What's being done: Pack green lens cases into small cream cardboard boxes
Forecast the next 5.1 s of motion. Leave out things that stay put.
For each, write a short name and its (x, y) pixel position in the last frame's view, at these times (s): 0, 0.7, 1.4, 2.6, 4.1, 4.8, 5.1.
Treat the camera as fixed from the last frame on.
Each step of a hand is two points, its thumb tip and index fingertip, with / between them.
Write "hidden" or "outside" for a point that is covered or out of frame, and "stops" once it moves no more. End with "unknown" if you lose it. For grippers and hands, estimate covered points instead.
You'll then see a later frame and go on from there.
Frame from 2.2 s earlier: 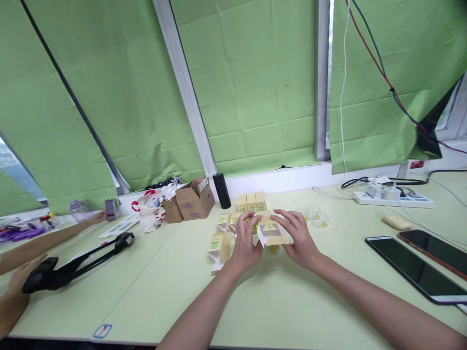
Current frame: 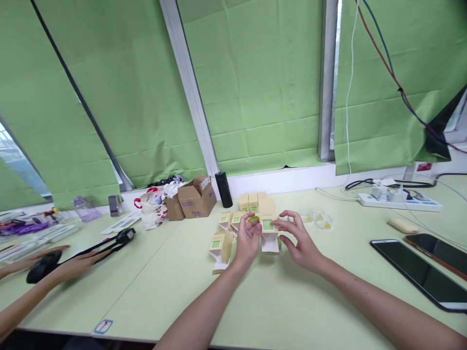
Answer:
left hand: (260, 224)/(255, 216) (269, 233)/(265, 220) (268, 231)/(264, 221) (275, 243)/(269, 217) (268, 230)/(264, 224) (268, 232)/(264, 223) (271, 234)/(264, 224)
right hand: (283, 235)/(272, 224) (282, 232)/(275, 219) (280, 232)/(274, 220) (283, 224)/(278, 218) (282, 234)/(274, 224) (279, 235)/(274, 224) (278, 235)/(274, 224)

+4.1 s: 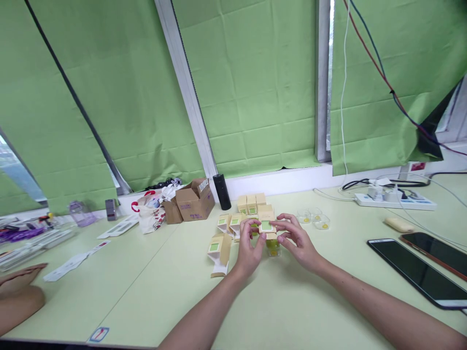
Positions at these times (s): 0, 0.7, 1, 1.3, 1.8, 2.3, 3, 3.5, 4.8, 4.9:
small cream cardboard box: (267, 223) (267, 222) (267, 222) (267, 222) (267, 221) (267, 221) (262, 215) (254, 219) (269, 242) (269, 242)
green and clear lens case: (273, 246) (273, 246) (273, 246) (273, 246) (273, 246) (273, 246) (273, 246) (273, 246) (283, 234) (283, 234)
left hand: (265, 232)/(261, 225) (265, 233)/(261, 225) (268, 236)/(262, 225) (268, 234)/(262, 226) (267, 234)/(262, 226) (266, 233)/(262, 227) (263, 232)/(257, 217) (259, 227)/(248, 217) (260, 236)/(259, 234) (261, 233)/(261, 231)
right hand: (279, 235)/(271, 225) (276, 237)/(271, 225) (275, 236)/(271, 225) (275, 235)/(271, 226) (275, 233)/(270, 226) (276, 233)/(271, 227) (274, 242)/(266, 224) (275, 246)/(263, 231) (289, 241)/(284, 235) (289, 241)/(284, 235)

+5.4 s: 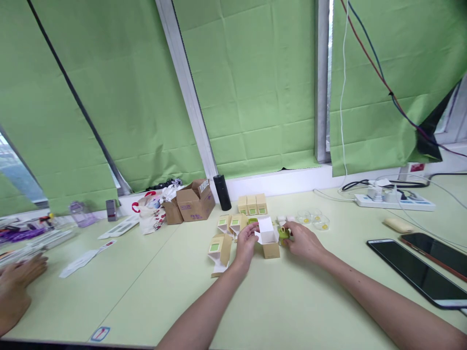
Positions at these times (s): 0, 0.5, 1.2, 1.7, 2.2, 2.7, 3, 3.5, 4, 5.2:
green and clear lens case: (284, 233) (285, 232) (274, 220) (274, 226) (273, 232) (272, 237) (272, 238) (270, 240) stops
left hand: (258, 239)/(260, 224) (258, 241)/(261, 224) (259, 241)/(261, 225) (260, 241)/(262, 225) (260, 241)/(262, 225) (260, 242)/(263, 225) (260, 242)/(262, 225) (261, 242)/(263, 225) (261, 242)/(263, 225) (268, 235)/(263, 226)
right hand: (289, 241)/(285, 235) (289, 238)/(285, 232) (280, 226)/(277, 213) (278, 231)/(274, 220) (279, 237)/(274, 227) (277, 244)/(272, 236) (275, 244)/(271, 238) (273, 235)/(271, 240) (273, 237)/(269, 243) (283, 232)/(282, 223)

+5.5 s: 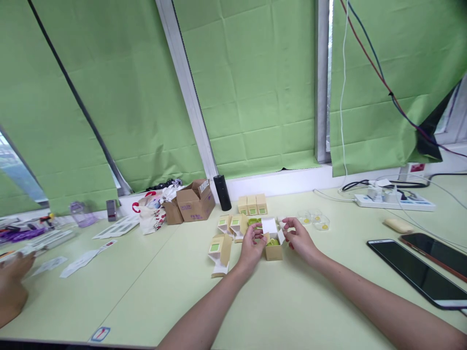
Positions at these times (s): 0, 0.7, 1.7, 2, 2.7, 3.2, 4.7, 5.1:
right hand: (284, 233)/(283, 224) (285, 235)/(283, 223) (276, 233)/(278, 225) (275, 234)/(278, 226) (276, 235)/(277, 222) (280, 233)/(276, 225) (279, 242)/(276, 245) (279, 246)/(276, 247)

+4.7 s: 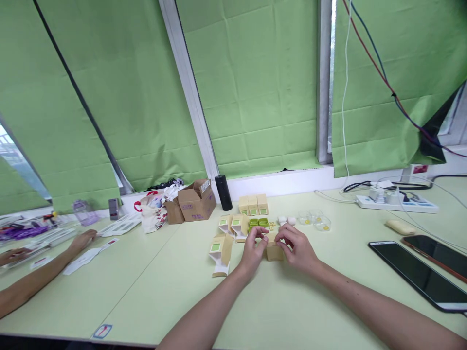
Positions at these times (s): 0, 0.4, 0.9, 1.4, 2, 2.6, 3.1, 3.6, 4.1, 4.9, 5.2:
small cream cardboard box: (274, 247) (274, 247) (274, 247) (276, 242) (275, 241) (275, 240) (276, 206) (276, 206) (274, 205) (271, 202) (270, 200)
left hand: (268, 237)/(267, 233) (267, 240)/(267, 233) (268, 243)/(268, 233) (262, 240)/(263, 230) (260, 240)/(262, 233) (258, 242)/(261, 234) (258, 243)/(261, 235) (261, 242)/(263, 234) (261, 242)/(264, 234) (263, 245)/(266, 236) (263, 246)/(267, 237)
right hand: (280, 242)/(277, 245) (280, 246)/(277, 247) (282, 248)/(278, 251) (288, 235)/(283, 228) (294, 240)/(289, 235) (278, 250)/(278, 227) (278, 209)/(279, 195) (279, 208)/(279, 201) (275, 212)/(275, 211) unknown

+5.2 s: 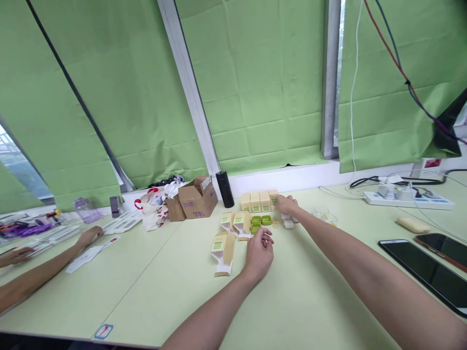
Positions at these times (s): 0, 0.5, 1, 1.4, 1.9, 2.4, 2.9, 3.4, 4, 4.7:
green lens case lid: (255, 229) (255, 229) (255, 229) (260, 229) (270, 233) (282, 234) stops
small pale yellow plastic piece: hidden (278, 220) (286, 243) (284, 243) hidden hidden hidden hidden hidden hidden
left hand: (268, 246)/(272, 237) (266, 242)/(273, 239) (254, 234)/(257, 234) (251, 235)/(255, 235) (258, 238)/(265, 239) (276, 240)/(280, 243) (276, 241)/(277, 226) (275, 240)/(277, 227) (276, 235)/(274, 228) (271, 234)/(276, 240)
right hand: (275, 205)/(276, 200) (281, 224)/(276, 219) (289, 249)/(283, 246) (287, 248)/(283, 243) (288, 246)/(282, 233) (287, 240)/(283, 229) (287, 241)/(284, 226) (288, 238)/(286, 223) (287, 240)/(283, 223) (287, 239)/(281, 225)

